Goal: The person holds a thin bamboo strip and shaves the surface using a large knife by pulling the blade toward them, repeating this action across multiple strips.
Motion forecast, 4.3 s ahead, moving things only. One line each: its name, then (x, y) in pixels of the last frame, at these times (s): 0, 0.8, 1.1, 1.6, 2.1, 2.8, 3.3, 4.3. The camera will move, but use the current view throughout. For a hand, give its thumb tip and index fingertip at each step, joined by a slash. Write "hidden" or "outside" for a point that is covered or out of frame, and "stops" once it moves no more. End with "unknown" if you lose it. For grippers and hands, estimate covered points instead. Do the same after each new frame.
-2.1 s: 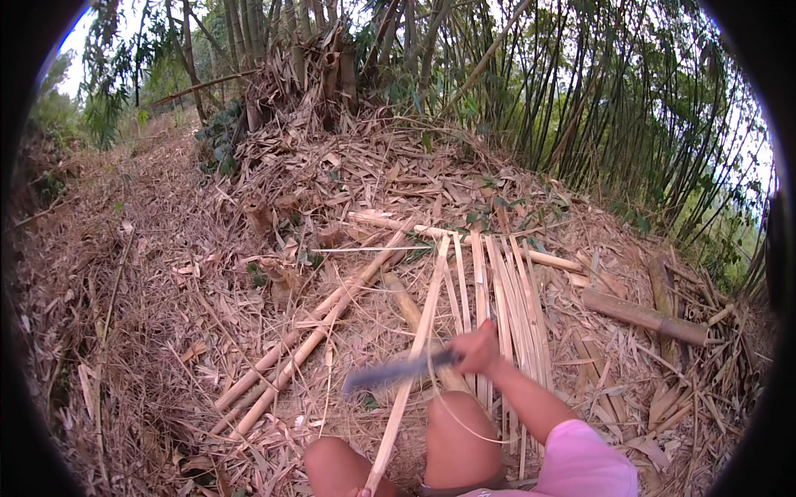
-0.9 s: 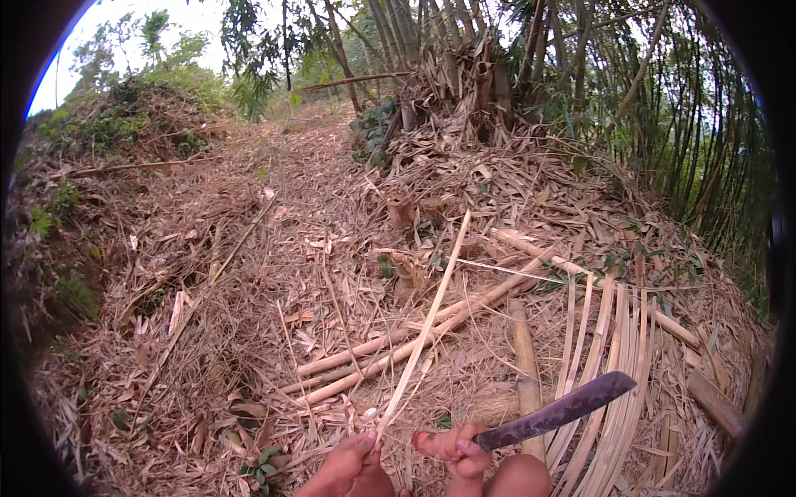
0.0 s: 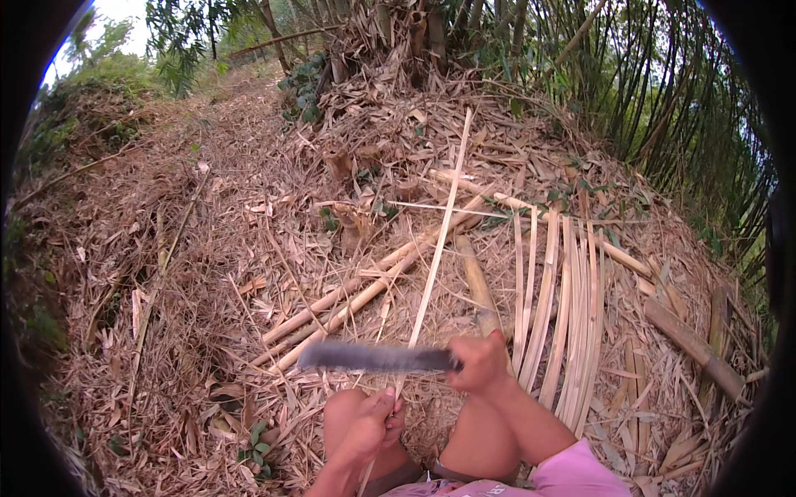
large knife with wooden handle: (404, 359) (412, 370) (438, 302) (417, 350) (406, 376) (477, 285) (479, 288) (492, 264)
thin bamboo strip: (420, 317) (399, 332) (423, 336) (424, 341) (419, 344) (429, 341) (433, 338) (437, 339)
left hand: (390, 389)/(397, 410) (379, 385)/(386, 408) (391, 398)/(396, 423) (384, 421)/(389, 445) (375, 431)/(380, 453) (364, 462)/(367, 465) (361, 464)/(363, 478) (360, 463)/(364, 478)
right hand: (450, 357)/(459, 354) (451, 368)/(451, 358) (466, 341)/(466, 336) (466, 340)/(470, 338) (452, 370)/(455, 368) (502, 306)/(505, 305) (498, 314)/(500, 314) (495, 302)/(500, 305)

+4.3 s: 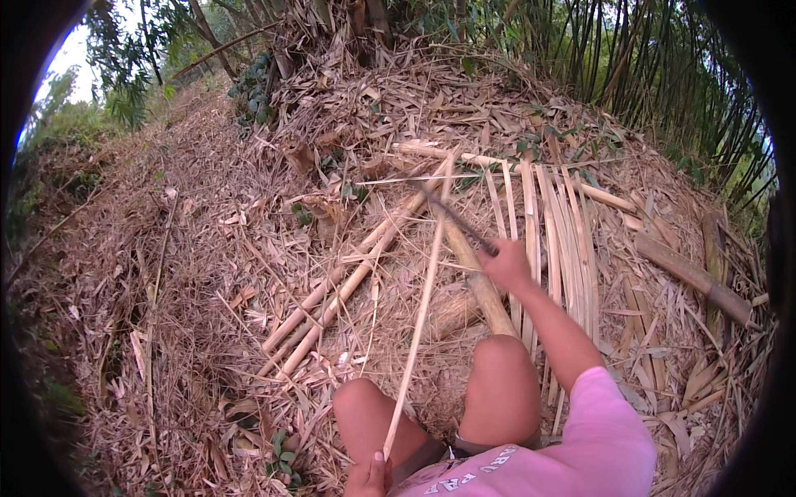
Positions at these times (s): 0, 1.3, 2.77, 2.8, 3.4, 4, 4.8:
large knife with wooden handle: (463, 226) (530, 209) (363, 259) (349, 264) (313, 347) (318, 334) (361, 243)
thin bamboo strip: (423, 313) (331, 249) (333, 299) (332, 300) (309, 324) (324, 318) (333, 319)
left hand: (376, 456)/(385, 470) (333, 399)/(340, 410) (332, 326)/(350, 326) (333, 325)/(352, 325) (309, 345)/(327, 339) (325, 342)/(337, 342) (335, 338)/(351, 336)
right hand: (474, 264)/(480, 266) (490, 247)/(435, 229) (369, 269)/(372, 272) (369, 276)/(372, 278) (347, 342)/(347, 335) (343, 346)/(352, 330) (358, 268)/(382, 273)

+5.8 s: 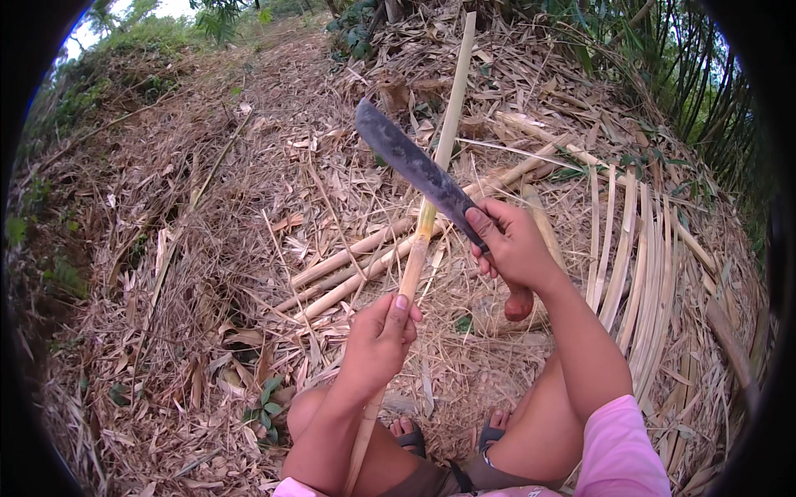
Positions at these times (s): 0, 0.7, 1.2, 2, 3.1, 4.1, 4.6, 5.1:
large knife with wooden handle: (453, 204) (410, 251) (433, 209) (434, 211) (419, 213) (382, 310) (399, 252) (416, 244)
thin bamboo strip: (419, 248) (409, 250) (409, 247) (410, 247) (412, 246) (406, 259) (404, 270) (416, 265)
left hand: (404, 297)/(419, 319) (398, 300)/(410, 321) (394, 298)/(408, 316) (397, 300)/(406, 317) (391, 292)/(410, 292) (395, 313)/(407, 321) (401, 305)/(412, 320) (404, 313)/(416, 329)
right hand: (470, 212)/(467, 231) (447, 243)/(452, 254) (450, 235)/(455, 244) (452, 236)/(460, 250) (442, 249)/(450, 241) (392, 328)/(441, 288) (410, 281)/(453, 265) (429, 264)/(467, 255)

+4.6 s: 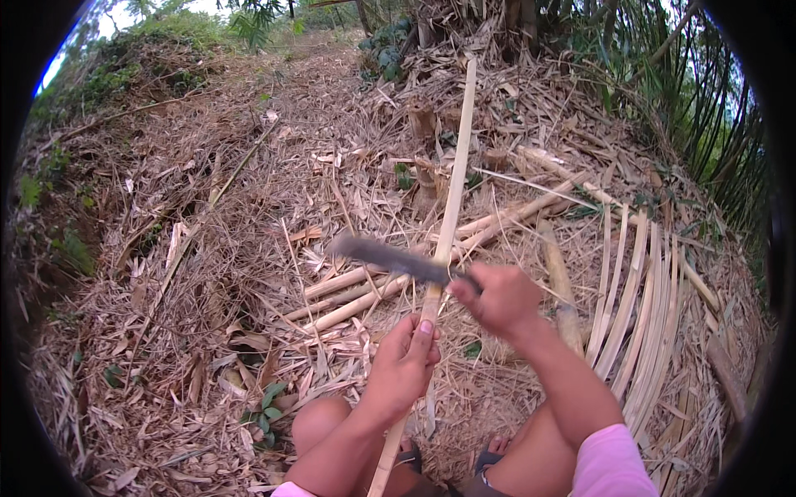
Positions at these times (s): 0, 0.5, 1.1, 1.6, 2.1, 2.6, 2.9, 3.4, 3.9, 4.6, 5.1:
large knife with wooden handle: (429, 271) (446, 265) (433, 300) (491, 238) (611, 195) (619, 223) (477, 236) (433, 314) (468, 274) (482, 259) (478, 239)
thin bamboo strip: (434, 288) (445, 284) (453, 274) (480, 288) (547, 337) (501, 323) (460, 296) (435, 289) (431, 305) (448, 317) (441, 315)
left hand: (428, 321)/(436, 335) (431, 328)/(439, 344) (440, 332)/(446, 349) (459, 357)/(462, 373) (469, 449)/(463, 464) (462, 391)/(463, 413) (442, 326)/(449, 352) (423, 331)/(429, 353) (418, 320)/(434, 353) (427, 339)/(437, 377) (418, 358)/(426, 394)
right hand: (439, 298)/(477, 287) (458, 284)/(491, 279) (453, 293)/(486, 282) (512, 231)/(527, 239) (613, 207)/(602, 234) (632, 216)/(610, 241) (497, 246)/(517, 263) (431, 333)/(471, 306) (468, 289)/(503, 281) (470, 283)/(505, 278) (479, 262)/(509, 259)

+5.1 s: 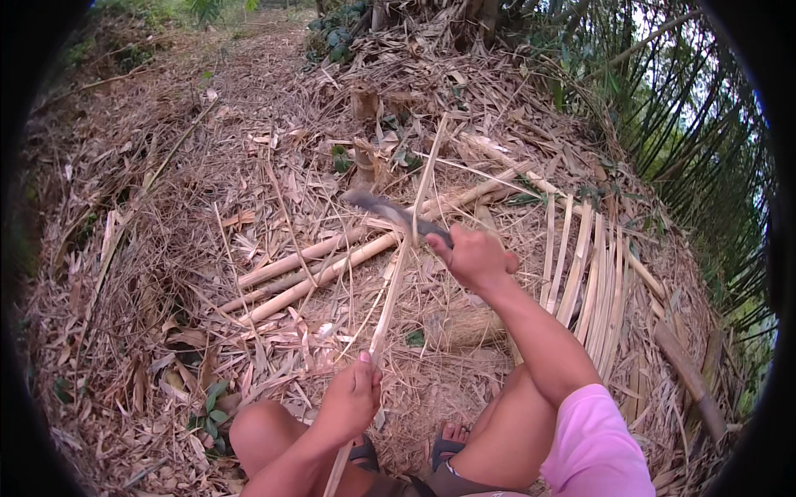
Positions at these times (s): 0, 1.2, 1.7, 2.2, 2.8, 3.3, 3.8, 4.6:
large knife with wooden handle: (425, 227) (432, 201) (355, 308) (393, 245) (437, 213) (498, 193) (429, 223) (426, 247)
thin bamboo strip: (388, 308) (343, 306) (366, 286) (375, 308) (385, 320) (399, 319) (382, 297) (299, 238)
left hand: (366, 354)/(377, 392) (312, 378)/(339, 395) (358, 322)/(364, 340) (363, 349)/(374, 367) (363, 384)/(371, 405) (367, 396)/(377, 415) (380, 310)/(392, 315) (313, 281)/(330, 286)
right hand: (427, 251)/(457, 249) (443, 212)/(449, 249) (365, 316)/(398, 293) (400, 264)/(424, 261) (445, 229)/(461, 238) (507, 204)/(503, 235) (420, 244)/(429, 261) (387, 286)/(400, 293)

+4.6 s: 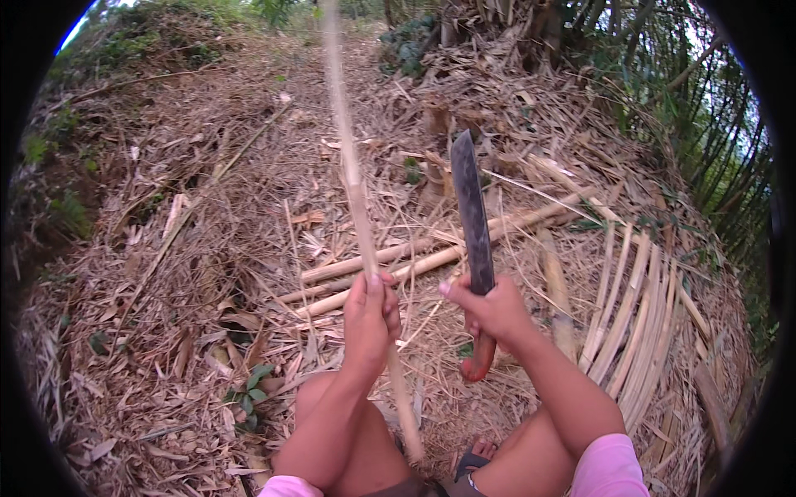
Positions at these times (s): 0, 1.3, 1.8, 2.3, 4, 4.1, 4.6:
large knife with wooden handle: (480, 255) (463, 249) (410, 318) (429, 298) (470, 253) (469, 257) (513, 210)
thin bamboo strip: (364, 236) (402, 332) (416, 307) (422, 321) (431, 337) (433, 336) (447, 336)
left hand: (373, 276)/(388, 282) (372, 368)/(355, 377) (412, 314)/(422, 340) (419, 326)/(431, 345) (430, 350)/(433, 369) (428, 351)/(431, 371) (435, 357)/(438, 375)
right hand: (441, 288)/(452, 297) (459, 296)/(468, 281) (416, 335)/(454, 314) (432, 312)/(468, 293) (469, 267)/(491, 264) (477, 257)/(499, 261) (514, 224)/(523, 247)

